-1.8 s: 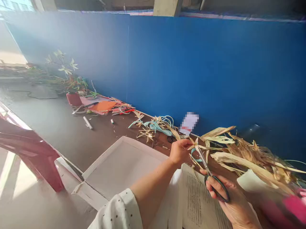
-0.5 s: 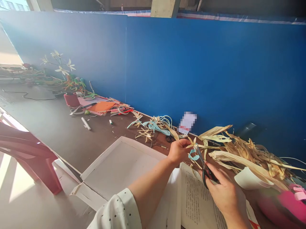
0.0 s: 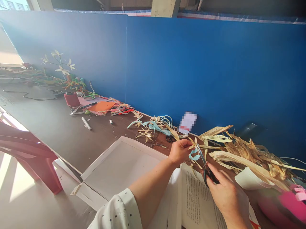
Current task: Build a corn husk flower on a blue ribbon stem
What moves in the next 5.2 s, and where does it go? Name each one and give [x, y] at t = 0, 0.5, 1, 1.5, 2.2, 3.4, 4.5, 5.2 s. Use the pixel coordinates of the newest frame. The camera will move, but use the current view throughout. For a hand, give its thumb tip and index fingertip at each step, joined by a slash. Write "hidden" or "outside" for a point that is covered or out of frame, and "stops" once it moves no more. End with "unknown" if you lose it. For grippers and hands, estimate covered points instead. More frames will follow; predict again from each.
black-handled scissors: [205, 165] [204, 166] [203, 167] [203, 167] [203, 167] [207, 169] [198, 167] hidden
left hand: [196, 148]/[195, 147] [192, 145]/[192, 144] [190, 144]/[192, 143] [190, 143]/[192, 142] [189, 143]/[193, 143] [191, 142]/[191, 142] [192, 146]/[190, 145] [189, 145]/[189, 145]
right hand: [206, 172]/[207, 163] [205, 172]/[206, 164] [204, 173]/[204, 165] [203, 173]/[204, 164] [203, 173]/[205, 165] [206, 172]/[207, 167] [198, 169]/[201, 170] unknown

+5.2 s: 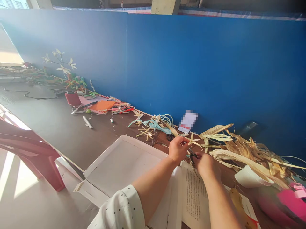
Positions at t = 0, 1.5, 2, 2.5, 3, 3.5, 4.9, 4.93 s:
single corn husk flower: [192, 141] [195, 145] [196, 147] [197, 149] [197, 148] [194, 144] stops
left hand: [190, 143]/[190, 143] [196, 148]/[192, 147] [196, 150]/[194, 149] [198, 150]/[195, 149] [199, 150]/[195, 149] [196, 147]/[192, 146] stops

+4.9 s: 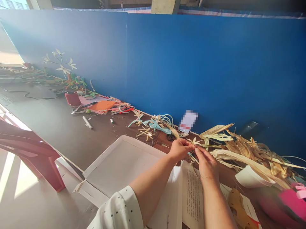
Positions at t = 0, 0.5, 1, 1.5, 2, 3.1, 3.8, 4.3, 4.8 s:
single corn husk flower: [194, 142] [198, 154] [199, 155] [198, 158] [198, 158] [197, 152] [197, 151] [185, 137] [189, 139]
left hand: [197, 147]/[192, 147] [196, 153]/[195, 153] [197, 154]/[197, 153] [198, 159]/[199, 159] [197, 159]/[201, 159] [196, 151]/[196, 151] [195, 151]/[195, 151] [190, 140]/[185, 143] [194, 142]/[189, 145]
right hand: [196, 147]/[196, 145] [205, 147]/[202, 150] unknown

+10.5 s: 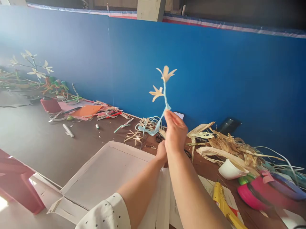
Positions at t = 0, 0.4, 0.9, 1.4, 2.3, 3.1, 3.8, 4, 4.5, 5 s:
single corn husk flower: hidden [177, 142] [184, 148] [183, 144] [183, 132] [182, 134] stops
blue ribbon stem with husk flowers: [166, 102] [219, 130] [223, 138] [201, 139] hidden [184, 139] stops
left hand: [174, 144]/[174, 145] [178, 143]/[175, 144] [185, 149]/[180, 150] [185, 148]/[183, 149] [183, 141]/[180, 142] [185, 141]/[181, 142] [183, 141]/[179, 142] [184, 141]/[180, 142] [185, 140]/[181, 142] [185, 142]/[182, 143]
right hand: [168, 112]/[167, 110] [213, 145]/[213, 143] [216, 146]/[215, 144] [196, 147]/[197, 145] unknown

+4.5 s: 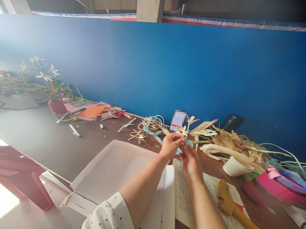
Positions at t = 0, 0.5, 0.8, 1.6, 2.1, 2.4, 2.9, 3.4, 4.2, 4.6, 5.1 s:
right hand: [184, 146]/[185, 143] [183, 146]/[185, 141] [183, 146]/[185, 141] [191, 145]/[188, 143] stops

